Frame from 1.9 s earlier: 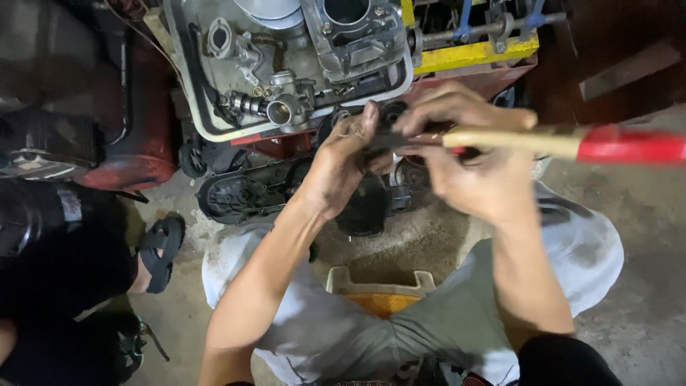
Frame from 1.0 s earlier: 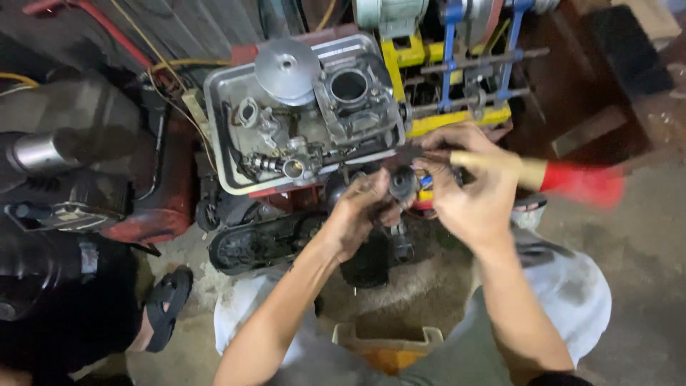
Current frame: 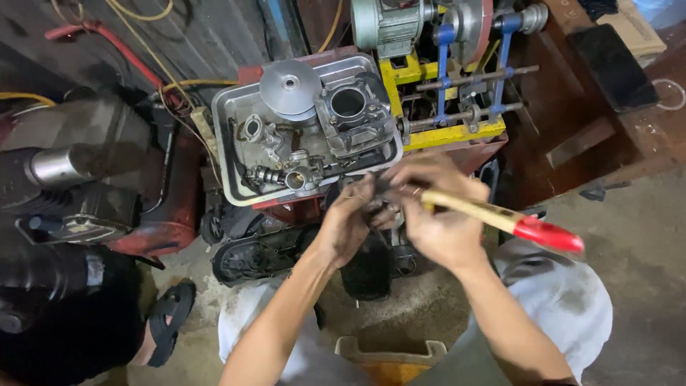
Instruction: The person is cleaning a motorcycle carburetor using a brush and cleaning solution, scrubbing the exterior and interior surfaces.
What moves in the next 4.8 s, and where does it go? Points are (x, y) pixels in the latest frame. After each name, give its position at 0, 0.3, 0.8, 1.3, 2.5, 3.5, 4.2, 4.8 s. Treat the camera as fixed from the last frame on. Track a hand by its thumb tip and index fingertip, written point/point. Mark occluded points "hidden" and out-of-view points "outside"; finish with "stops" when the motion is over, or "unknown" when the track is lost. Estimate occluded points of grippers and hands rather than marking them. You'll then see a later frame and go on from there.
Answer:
wooden brush with red-tipped handle: (480, 212) (473, 206) (479, 210) (484, 181) (497, 188) (482, 227) (516, 146) (376, 135)
round dark carburetor cap: (386, 190) (388, 193) (381, 188) (385, 192) (383, 183) (376, 187) (377, 178) hidden
metal coil spring: (355, 194) (353, 193) hidden hidden hidden hidden (347, 185) (327, 166)
left hand: (371, 175)/(384, 187) (369, 174)/(393, 185) (365, 172)/(380, 189) (369, 177)/(380, 188) (365, 177)/(385, 186) (362, 182)/(371, 189) (366, 176)/(382, 175) (348, 164)/(351, 161)
right hand: (393, 179)/(393, 181) (404, 169)/(399, 173) (388, 192)/(389, 196) (402, 186)/(402, 188) (406, 188)/(405, 173) (386, 208)/(386, 194) (451, 160)/(460, 155) (366, 154)/(364, 153)

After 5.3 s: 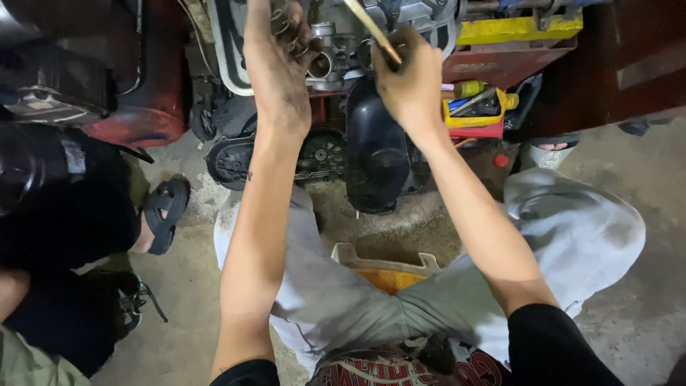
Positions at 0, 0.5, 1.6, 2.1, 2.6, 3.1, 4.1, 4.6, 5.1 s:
wooden brush with red-tipped handle: (364, 19) (342, 28) (432, 199) (400, 208) stops
metal coil spring: (287, 29) (283, 33) (441, 55) (394, 65) (391, 52) (399, 55) (394, 90) stops
green bottle with red cap: (490, 166) (490, 166) (490, 166) (490, 166) (492, 163) (570, 101) (449, 52) (457, 42) (461, 45)
left hand: (255, 3)/(292, 26) (250, 1)/(286, 16) (450, 71)/(456, 36) (380, 36)/(412, 51) (378, 36)/(407, 23) (380, 29)/(411, 35) (377, 50)/(403, 48) (377, 53)/(407, 52) (379, 49)/(415, 42)
right hand: (377, 49)/(388, 44) (365, 64)/(375, 52) (420, 214)/(424, 215) (463, 197)/(456, 196) (496, 163)/(485, 148) (570, 105)/(552, 97) (497, 14)/outside (498, 10)/outside (499, 16)/outside

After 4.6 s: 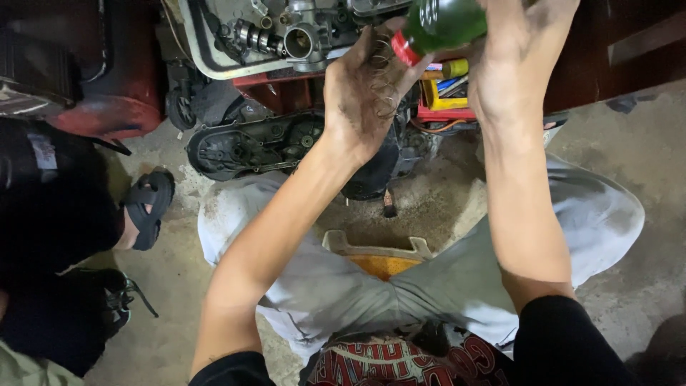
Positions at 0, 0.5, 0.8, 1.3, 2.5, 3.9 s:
wooden brush with red-tipped handle: (388, 198) (388, 198) (388, 198) (388, 198) (388, 198) (458, 155)
metal coil spring: (383, 75) (383, 75) (367, 71) (317, 46) hidden hidden
green bottle with red cap: (448, 19) (455, 21) (559, 57) (465, 174) (454, 167) (454, 167)
left hand: (362, 35)/(394, 34) (364, 30)/(402, 22) (350, 24)/(393, 16) outside/(323, 15) outside/(285, 13) outside
right hand: outside outside (594, 22)/(567, 7) (454, 170)/(460, 174) (403, 217)/(409, 216) (461, 196)/(464, 194)

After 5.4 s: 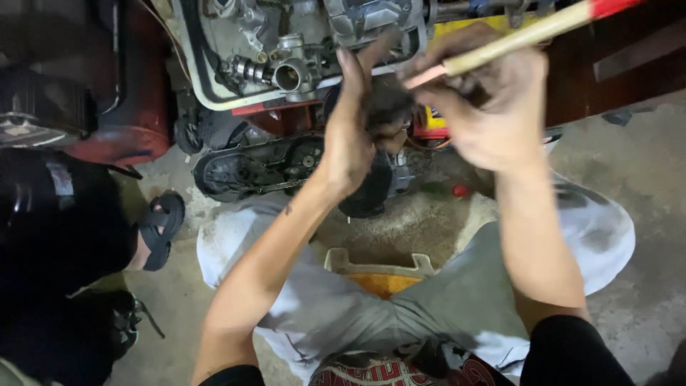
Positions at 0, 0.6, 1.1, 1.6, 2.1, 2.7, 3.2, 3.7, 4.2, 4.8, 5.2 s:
wooden brush with red-tipped handle: (509, 45) (604, 7) (444, 131) (388, 226) stops
metal coil spring: hidden (386, 89) (316, 77) (244, 66) (277, 75) (278, 86) (290, 79) (386, 61) (367, 104) (376, 130) (377, 143)
silver carburetor body: (293, 70) (293, 70) (293, 70) (293, 70) (293, 70) (293, 81) (294, 82) (356, 78) (355, 107) (361, 122) (360, 126)
left hand: (337, 58)/(398, 33) (377, 88)/(402, 58) (330, 62)/(363, 77) (275, 45)/(266, 43) (294, 89)/(283, 60) (284, 102)/(286, 72) (298, 93)/(298, 59) (297, 73)/(307, 34) (308, 69)/(335, 55) (325, 87)/(345, 68) (320, 92)/(339, 70)
right hand: (431, 92)/(439, 53) (509, 38)/(561, 15) (464, 171)/(450, 170) (408, 238)/(412, 234) (379, 206)/(370, 196) (289, 99)/(307, 55) (287, 105)/(305, 58) (350, 121)/(379, 49) (368, 145)/(391, 72) (401, 154)/(379, 128) (389, 159)/(390, 133)

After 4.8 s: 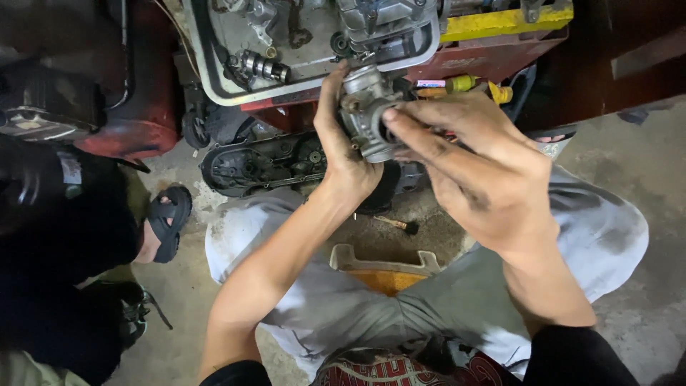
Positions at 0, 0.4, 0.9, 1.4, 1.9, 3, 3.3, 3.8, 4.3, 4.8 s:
round dark carburetor cap: (341, 44) (341, 44) (341, 44) (341, 44) (341, 44) (341, 44) (341, 44) (341, 44) (372, 28) (423, 2)
metal coil spring: (390, 124) (391, 138) (396, 136) (400, 134) (405, 133) (368, 107) (360, 101) (262, 64) (297, 68) (329, 77)
silver carburetor body: (373, 116) (372, 120) (361, 111) (376, 114) (383, 125) (371, 109) (355, 103) (266, 70) (289, 72) (314, 82)
left hand: (336, 80)/(357, 61) (331, 85)/(350, 62) (322, 79)/(352, 78) (331, 77)/(358, 74) (350, 88)/(373, 81) (330, 82)/(352, 86) (316, 84)/(344, 74) (250, 60)/(292, 39) (250, 50)/(292, 33) (278, 53)/(312, 45)
right hand: (415, 150)/(394, 122) (403, 155)/(405, 128) (375, 141)/(367, 112) (386, 151)/(385, 121) (406, 161)/(415, 121) (356, 118)/(370, 51) (371, 114)/(377, 92) (369, 52)/(330, 21) (309, 39)/(304, 26) (405, 20)/outside

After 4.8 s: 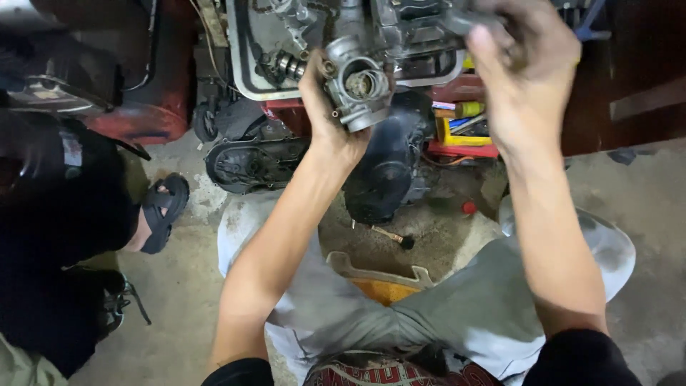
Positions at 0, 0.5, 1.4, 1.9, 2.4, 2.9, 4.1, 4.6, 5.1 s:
round dark carburetor cap: (477, 24) (429, 94) (424, 98) (435, 114) (439, 105) (437, 105) (432, 92) (433, 91) (436, 99)
silver carburetor body: (358, 86) (390, 103) (399, 106) (407, 112) (405, 110) (401, 109) (403, 114) (406, 115) (407, 120)
left hand: (318, 55)/(352, 51) (358, 71)/(388, 72) (359, 74)/(386, 77) (375, 70)/(404, 82) (369, 75)/(395, 76) (373, 73)/(398, 80) (365, 89)/(389, 87) (375, 81)/(401, 85) (376, 87)/(401, 91)
right hand: (459, 38)/(475, 1) (421, 129)/(454, 91) (459, 123)/(414, 81) (492, 123)/(423, 96) (473, 127)/(439, 65) (438, 133)/(446, 66) (478, 107)/(417, 78) (483, 123)/(411, 97) (487, 118)/(421, 88)

